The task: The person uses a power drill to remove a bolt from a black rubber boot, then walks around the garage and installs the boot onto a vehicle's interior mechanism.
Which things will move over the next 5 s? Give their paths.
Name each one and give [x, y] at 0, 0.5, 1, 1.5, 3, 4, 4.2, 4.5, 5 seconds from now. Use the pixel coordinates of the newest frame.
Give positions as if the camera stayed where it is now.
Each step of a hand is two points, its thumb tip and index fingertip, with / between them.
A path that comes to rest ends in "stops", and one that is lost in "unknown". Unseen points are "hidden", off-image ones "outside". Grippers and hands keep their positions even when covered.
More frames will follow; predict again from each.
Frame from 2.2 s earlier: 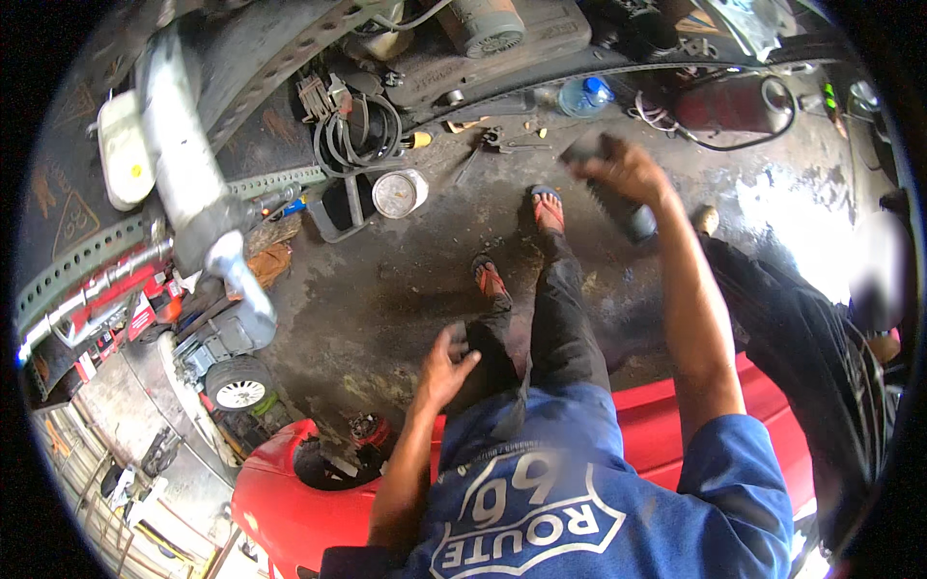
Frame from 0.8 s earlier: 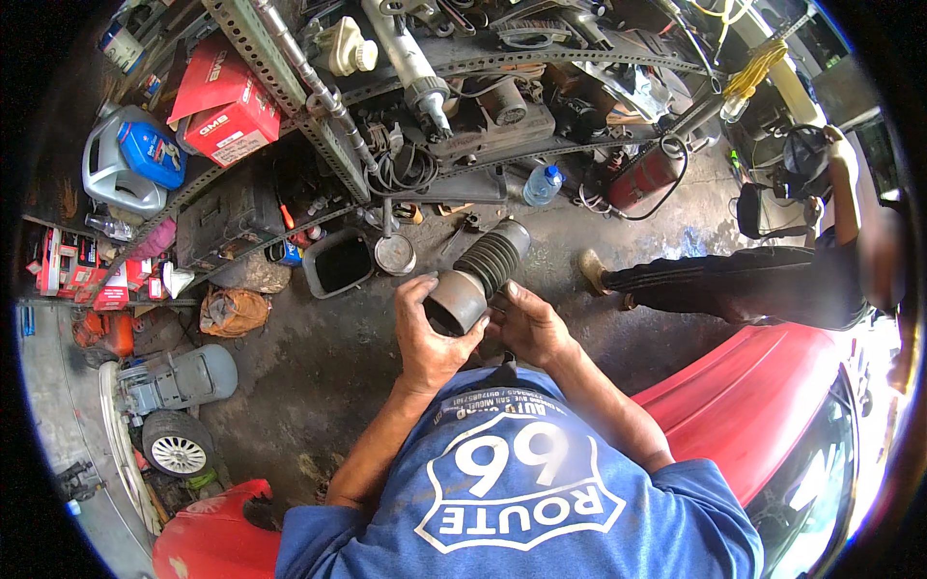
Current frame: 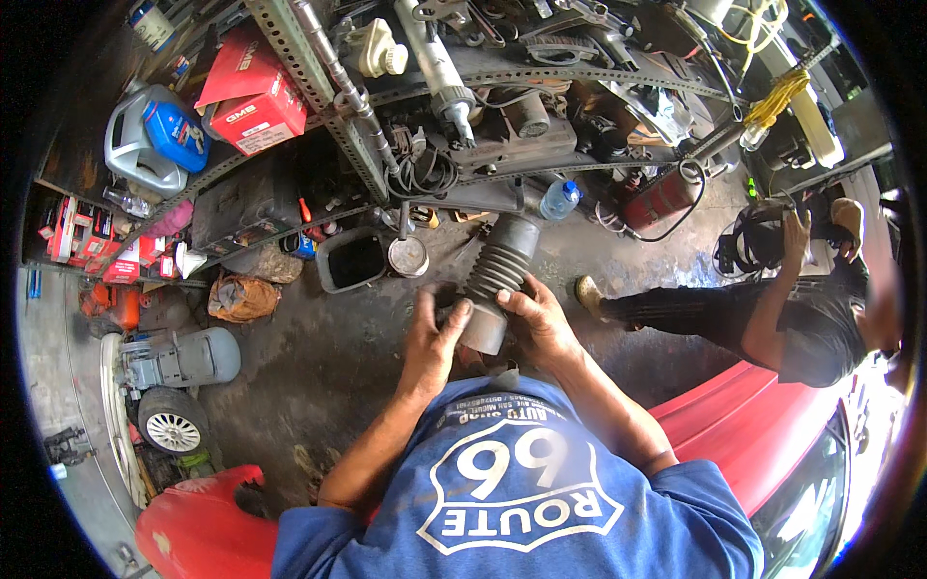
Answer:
black ribbed rubber boot: [497, 281] [467, 308] [485, 296] [486, 296] [758, 364] [827, 279] [839, 269] [845, 258] [857, 276]
left hand: [474, 314]/[460, 291] [442, 326]/[459, 316] [463, 314]/[470, 319] [467, 311]/[475, 313] [755, 346]/[747, 362] [823, 270]/[817, 281] [834, 261]/[828, 269] [841, 253]/[835, 257] [856, 269]/[852, 274]
right hand: [499, 299]/[495, 271] [476, 337]/[469, 295] [490, 330]/[491, 290] [499, 325]/[503, 285] [763, 379]/[755, 367] [829, 284]/[831, 283] [840, 274]/[843, 272] [845, 263]/[848, 262] [856, 276]/[858, 278]

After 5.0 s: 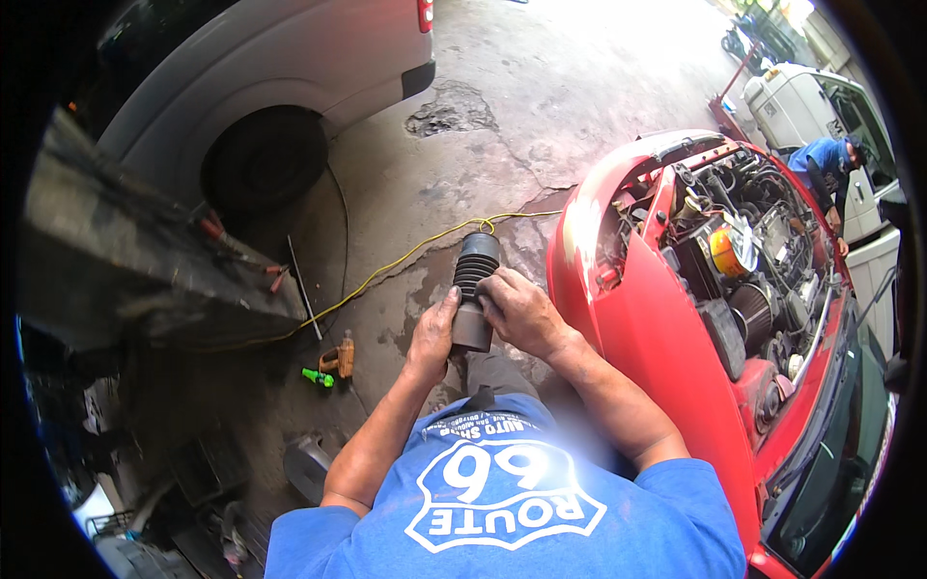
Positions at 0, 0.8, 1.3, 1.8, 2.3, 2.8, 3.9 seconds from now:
black ribbed rubber boot: [475, 285] [498, 58] [508, 11] outside outside outside outside
left hand: [451, 290]/[469, 304] [474, 69]/[488, 88] [495, 20]/[508, 30] outside outside outside outside
right hand: [484, 310]/[485, 293] [495, 62]/[526, 67] [516, 15]/[533, 27] outside outside outside outside

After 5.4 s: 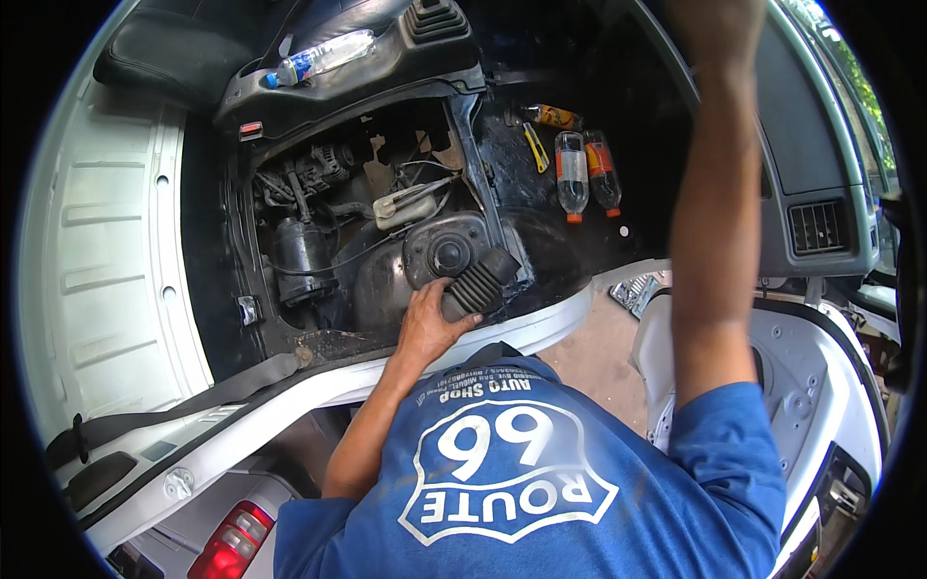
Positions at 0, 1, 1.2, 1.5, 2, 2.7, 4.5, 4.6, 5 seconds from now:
metal hose clamp: hidden [545, 241] [517, 285] [470, 278] [450, 261] [481, 304] outside outside outside
left hand: [476, 322]/[447, 281] [479, 271]/[464, 243] [478, 300]/[457, 257] [452, 277]/[460, 270] [422, 257]/[433, 252] [478, 301]/[482, 295] outside outside outside
right hand: outside [550, 258]/[553, 239] [522, 272]/[519, 253] [491, 265]/[488, 246] [484, 259]/[478, 245] [494, 305]/[494, 306] outside outside outside

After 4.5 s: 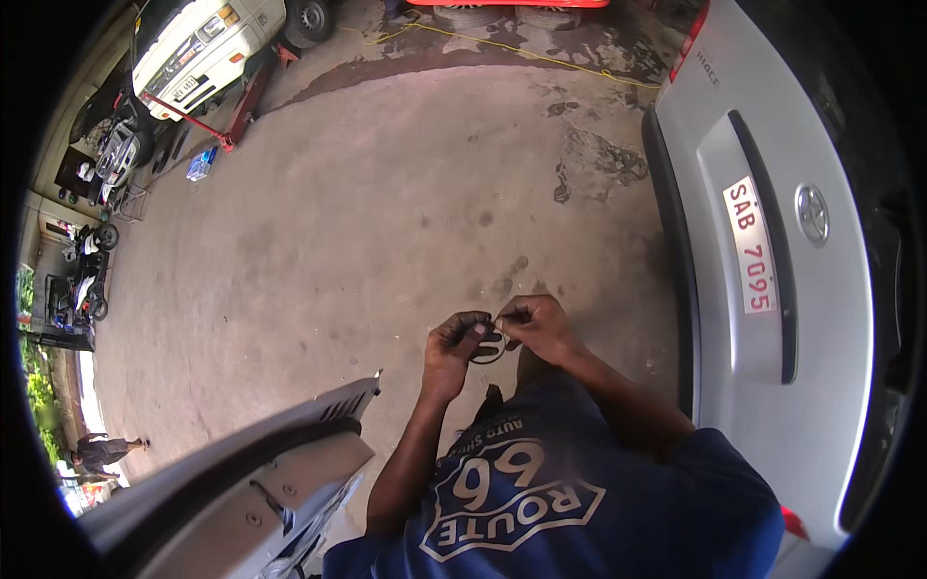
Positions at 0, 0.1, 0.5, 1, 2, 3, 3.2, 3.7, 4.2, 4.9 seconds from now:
metal hose clamp: [487, 343] [497, 299] [490, 200] [406, 128] [193, 266] [144, 386] [145, 402] [155, 461] [189, 493] [219, 450]
left hand: [482, 325]/[487, 320] [490, 281]/[496, 276] [482, 182]/[484, 180] [401, 115]/[405, 122] [190, 278]/[197, 282] [145, 394]/[150, 395] [146, 411]/[151, 411] [160, 468]/[163, 468] [193, 496]/[196, 495] [223, 452]/[226, 450]
right hand: [498, 322]/[498, 324] [510, 278]/[511, 283] [501, 180]/[501, 185] [421, 109]/[423, 116] [187, 266]/[189, 267] [140, 385]/[145, 385] [143, 404]/[146, 404] [151, 463]/[154, 463] [185, 497]/[188, 493] [275, 459]/[275, 458]

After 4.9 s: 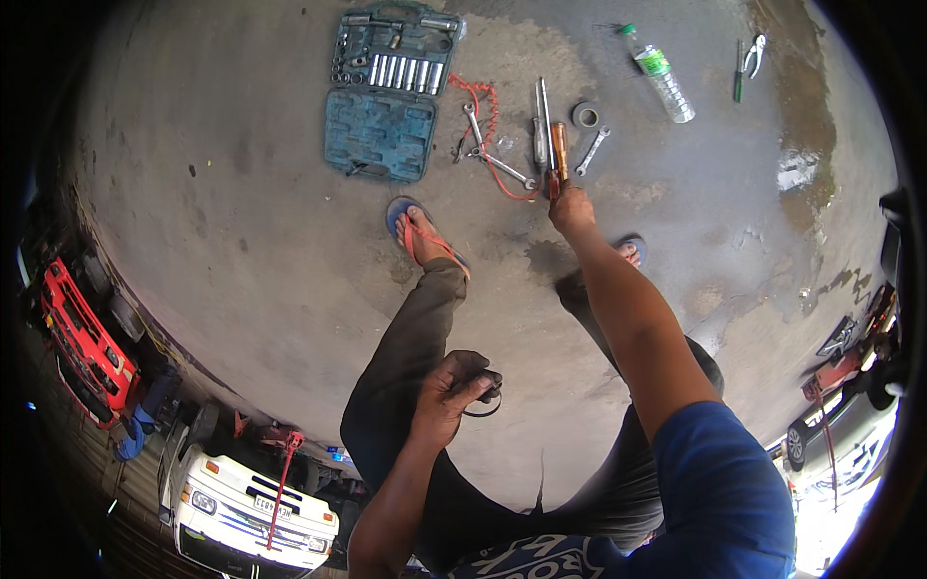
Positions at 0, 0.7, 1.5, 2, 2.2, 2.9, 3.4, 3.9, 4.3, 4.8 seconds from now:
metal hose clamp: [482, 395] [317, 492] [109, 484] [68, 439] [62, 416] [32, 327] hidden hidden hidden hidden
long red-handled screwdriver: [549, 149] [430, 475] [84, 486] hidden hidden hidden hidden hidden hidden hidden
left hand: [487, 378]/[484, 366] [289, 483]/[299, 462] [105, 482]/[104, 476] [68, 440]/[68, 437] [61, 417]/[61, 414] unknown
right hand: [554, 188]/[561, 191] [524, 482]/[533, 467] unknown

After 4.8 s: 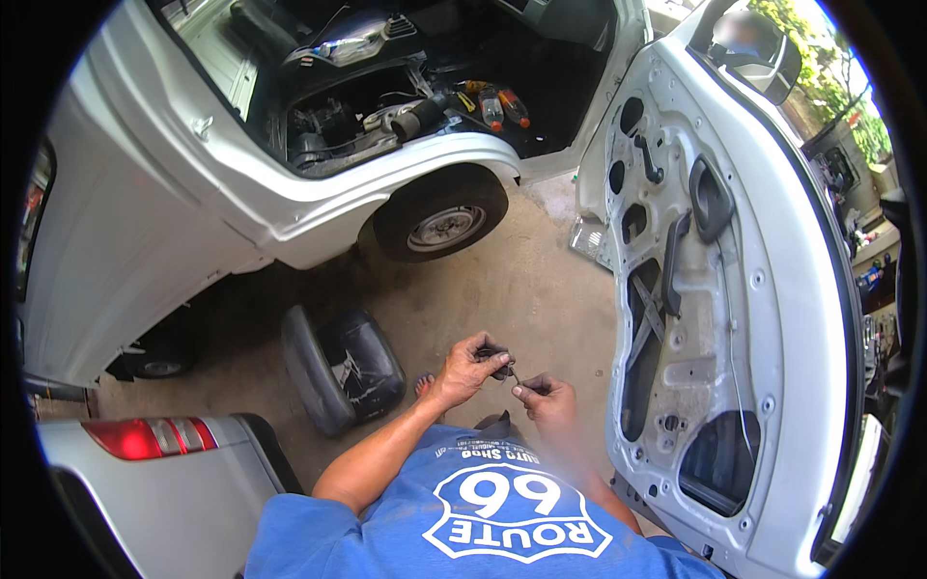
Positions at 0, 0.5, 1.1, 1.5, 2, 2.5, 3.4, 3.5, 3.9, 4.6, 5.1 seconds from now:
black ribbed rubber boot: [419, 119] [419, 119] [429, 125] [464, 78] [426, 87] [414, 87] [424, 86] [424, 86] [430, 74] [429, 74] [422, 80]
metal hose clamp: [497, 363] [423, 222] [404, 163] [394, 131] [384, 96] [407, 95] [412, 90] [412, 89] [419, 78] [420, 78] [417, 90]
long red-handled screwdriver: [524, 388] [500, 264] [487, 93] hidden hidden hidden hidden hidden hidden hidden hidden
short brownish pipe sleeve: hidden hidden [413, 135] [419, 144] [402, 102] hidden hidden hidden hidden hidden hidden
left hand: [505, 355]/[502, 353] [422, 207]/[429, 204] [421, 148]/[402, 132] [416, 156]/[409, 139] [377, 91]/[384, 92] [403, 87]/[409, 91] [411, 92]/[417, 86] [411, 92]/[417, 84] [410, 84]/[415, 86] [415, 87]/[416, 78] [417, 91]/[415, 88]
right hand: [513, 387]/[518, 390] [474, 220]/[474, 225] [445, 134]/[418, 121] [477, 97]/[466, 82] [439, 106]/[428, 91] [423, 108]/[418, 93] [421, 97]/[431, 103] [423, 98]/[432, 105] [431, 87]/[428, 92] [426, 91]/[435, 90] [420, 103]/[427, 84]

